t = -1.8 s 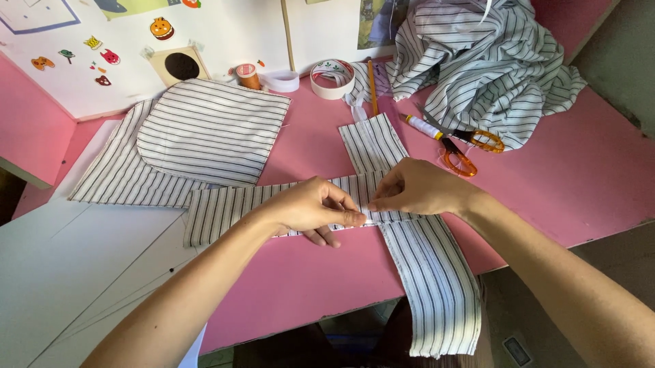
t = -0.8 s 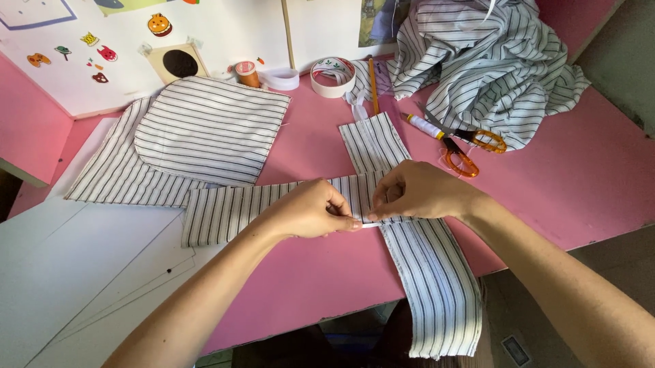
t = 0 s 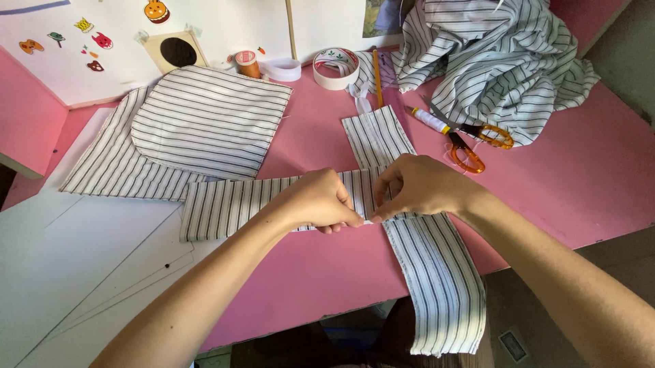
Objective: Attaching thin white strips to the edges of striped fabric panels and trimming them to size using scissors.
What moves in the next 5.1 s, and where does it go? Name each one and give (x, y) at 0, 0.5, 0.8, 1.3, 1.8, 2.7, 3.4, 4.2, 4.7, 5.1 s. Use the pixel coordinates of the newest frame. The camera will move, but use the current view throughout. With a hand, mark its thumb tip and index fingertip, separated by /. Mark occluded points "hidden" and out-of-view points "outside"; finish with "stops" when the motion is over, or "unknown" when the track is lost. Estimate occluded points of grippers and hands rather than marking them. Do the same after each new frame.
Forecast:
rectangular striped fabric band: (307, 201) (306, 203) (306, 203) (307, 203) (312, 202) (298, 201) (293, 202) stops
thin white tape strip: (348, 224) (338, 222) (338, 223) (323, 216) (312, 224) (289, 227) (282, 230) (277, 228) (278, 230) (268, 230)
left hand: (356, 224)/(348, 229) (352, 225)/(346, 227) (351, 225)/(347, 229) (348, 224)/(330, 223) (325, 227)/(315, 228) (299, 232)/(287, 228) (272, 237)/(268, 231) (270, 232)/(267, 230) (271, 233)/(255, 231) (232, 235)/(228, 235)
right hand: (377, 222)/(382, 214) (374, 206)/(383, 212) (372, 222)/(379, 215) (372, 220)/(380, 211) (371, 221)/(379, 211) (337, 231)/(344, 205) (339, 229)/(346, 202) (291, 234)/(285, 212) (277, 238)/(284, 212) (278, 231)/(286, 209)

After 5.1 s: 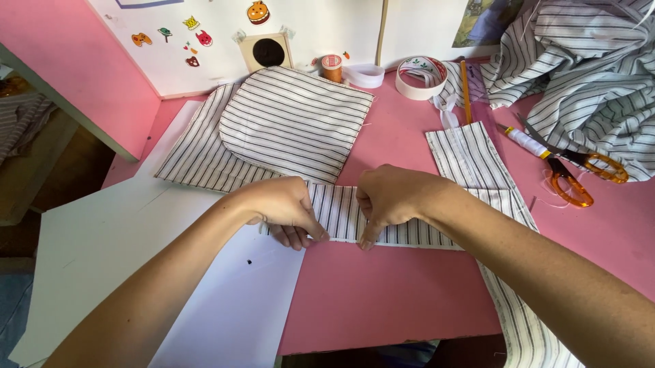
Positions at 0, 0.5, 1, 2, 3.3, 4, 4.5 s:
rectangular striped fabric band: (384, 216) (383, 216) (384, 216) (378, 216) (402, 201) (409, 188) (407, 202)
thin white tape strip: (358, 242) (352, 241) (348, 240) (338, 240) (420, 232) stops
left hand: (322, 243)/(314, 241) (322, 245)/(314, 243) (323, 242)/(315, 244) (313, 221)/(302, 222) (394, 180)/(389, 173) (345, 179)/(350, 154) (348, 148)/(352, 158)
right hand: (365, 244)/(374, 222) (365, 244)/(374, 222) (342, 243)/(371, 225) (315, 236)/(335, 228) (426, 181)/(418, 183) (461, 148)/(442, 161) (409, 167)/(400, 160)

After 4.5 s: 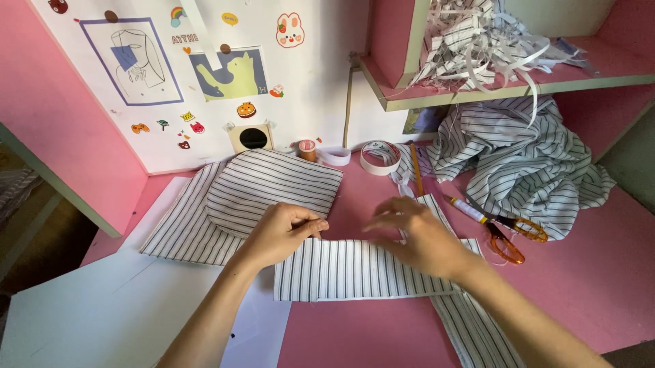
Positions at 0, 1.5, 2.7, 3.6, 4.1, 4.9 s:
rectangular striped fabric band: (374, 269) (387, 276) (345, 242) (320, 291) (317, 292) (316, 296)
left hand: (322, 223)/(326, 232) (328, 260)/(334, 235) (317, 234)/(334, 216) (354, 242)/(362, 239) (359, 244)/(366, 240) (361, 243)/(367, 240)
right hand: (373, 239)/(365, 233) (513, 203)/(499, 135) (428, 186)/(417, 186) (373, 253)/(378, 246) (369, 252)/(358, 250) (369, 251)/(360, 245)

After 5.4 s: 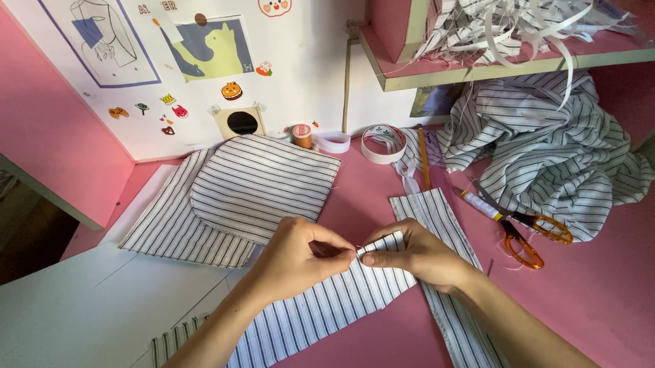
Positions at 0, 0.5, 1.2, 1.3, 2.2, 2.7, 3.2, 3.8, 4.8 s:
rectangular striped fabric band: (297, 312) (294, 312) (293, 324) (293, 327) (298, 322) (300, 296) (288, 300) (300, 300) (298, 303)
left hand: (356, 253)/(357, 250) (349, 260)/(357, 253) (352, 263)/(345, 240) (353, 275)/(346, 241) (354, 270)/(339, 246) (357, 255)/(363, 258) (350, 256)/(348, 266) (353, 256)/(356, 260) (354, 256)/(360, 259)

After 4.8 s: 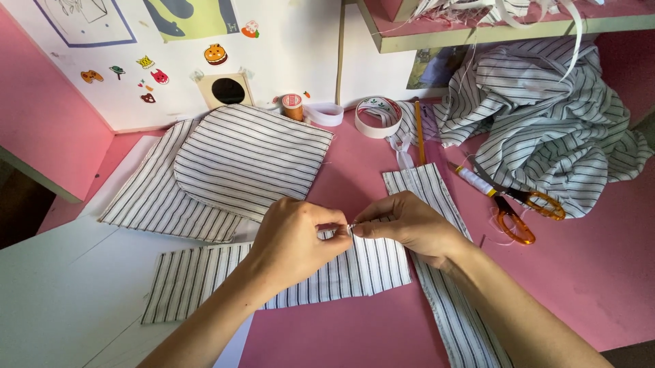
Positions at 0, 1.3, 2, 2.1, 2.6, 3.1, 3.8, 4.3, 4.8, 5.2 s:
rectangular striped fabric band: (281, 273) (304, 236) (301, 248) stops
thin white tape strip: (349, 227) (264, 177) (326, 191) (331, 190) (516, 123) outside hidden hidden hidden hidden
rounded striped fabric panel: (252, 159) (252, 159) (252, 159) (252, 159) (252, 159) (255, 157) (162, 69) (271, 79) (324, 111) (320, 125)
left hand: (344, 229)/(350, 232) (254, 169)/(261, 170) (345, 205)/(322, 196) (352, 209)/(343, 210) (264, 148)/(241, 120) (212, 162)/(194, 158) (32, 87)/(65, 120) (193, 106)/(178, 68) (266, 170)/(264, 174) (254, 174)/(254, 170)
right hand: (351, 232)/(349, 225) (374, 228)/(370, 210) (336, 226)/(328, 199) (344, 224)/(333, 211) (520, 112)/(505, 120) outside (332, 177)/(352, 114) (350, 123)/(358, 135) (377, 171)/(380, 162) (371, 201)/(375, 196)

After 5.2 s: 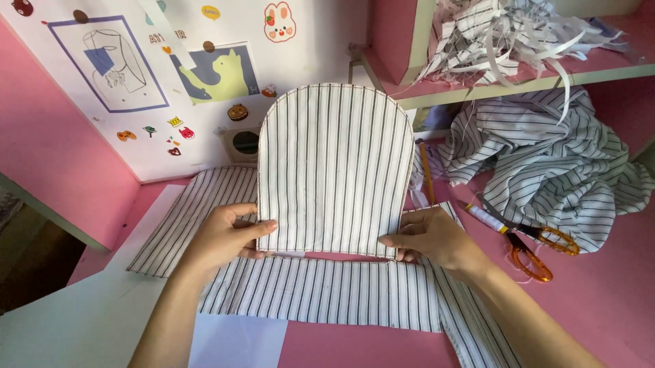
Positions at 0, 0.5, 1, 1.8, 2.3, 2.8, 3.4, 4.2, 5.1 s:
rounded striped fabric panel: (334, 173) (326, 204) (327, 203) (325, 206) (324, 205) (323, 206) (324, 203) (323, 206) (317, 205)
left hand: (276, 223)/(275, 219) (277, 235)/(267, 236) (273, 233)/(268, 234) (266, 235)/(259, 230) (265, 234)/(259, 228) (265, 238)/(259, 231) (267, 236)/(260, 231) stops
right hand: (387, 244)/(390, 238) (385, 246)/(388, 245) (390, 246)/(392, 246) (388, 249)/(389, 254) (384, 245)/(389, 253) (385, 250)/(388, 257) (383, 248)/(387, 254) (382, 253)/(386, 257) (333, 295)/(323, 264)

